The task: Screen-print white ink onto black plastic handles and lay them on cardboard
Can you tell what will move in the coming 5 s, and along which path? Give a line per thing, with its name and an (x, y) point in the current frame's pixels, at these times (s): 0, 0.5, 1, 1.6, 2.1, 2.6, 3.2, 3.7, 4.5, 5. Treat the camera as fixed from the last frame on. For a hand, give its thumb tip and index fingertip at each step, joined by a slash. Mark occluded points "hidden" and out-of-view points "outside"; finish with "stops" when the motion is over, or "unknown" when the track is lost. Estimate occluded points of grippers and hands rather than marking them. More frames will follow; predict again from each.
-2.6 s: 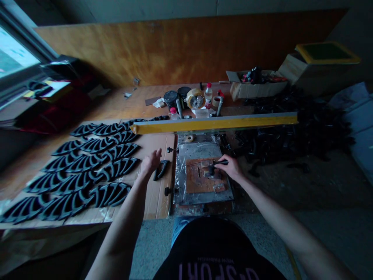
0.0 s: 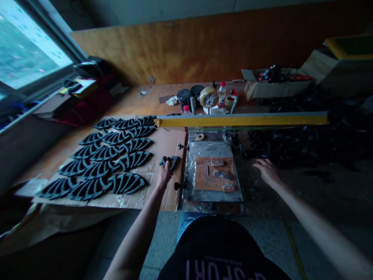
hinged screen-printing frame: (236, 122) (236, 122) (219, 170) (214, 170) (218, 171) (236, 123) (236, 123) (236, 123) (214, 171) (214, 171)
ink-covered squeegee: hidden hidden (216, 141) (212, 165) (215, 143) hidden hidden (216, 112) (214, 149) (212, 170)
black plastic handle: hidden (221, 169) hidden hidden hidden (214, 168) (152, 168) (153, 168) stops
black plastic handle: hidden hidden hidden hidden hidden hidden (250, 151) (219, 167) hidden hidden
right hand: (260, 171)/(251, 168) (225, 169)/(218, 166) (243, 153)/(239, 153) (220, 175)/(218, 176) (216, 146)/(213, 135) (221, 167)/(225, 168) (254, 153)/(246, 150) (224, 167)/(218, 163) (215, 153)/(215, 147) (219, 174)/(215, 175)

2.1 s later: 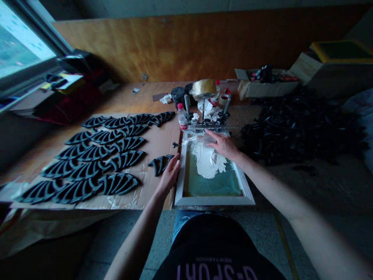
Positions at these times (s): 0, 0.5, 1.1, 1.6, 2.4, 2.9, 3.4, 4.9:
hinged screen-printing frame: (212, 168) (229, 119) (229, 119) (229, 119) (209, 168) (209, 168) (215, 162) (222, 127)
ink-covered squeegee: (209, 141) hidden hidden (211, 110) (209, 146) (207, 167) (207, 124) (207, 124)
black plastic handle: hidden (209, 165) (145, 166) (146, 167) stops
black plastic handle: hidden hidden (243, 149) (214, 164) hidden hidden hidden (147, 159)
left hand: (181, 161)/(181, 157) (175, 137)/(182, 138) (156, 160)/(161, 167) unknown
right hand: (211, 143)/(208, 132) (216, 164)/(219, 165) (247, 150)/(240, 147) (218, 164)/(213, 160) (210, 151)/(209, 145) (214, 171)/(210, 172) (226, 127)/(226, 121) (166, 162)/(167, 156)

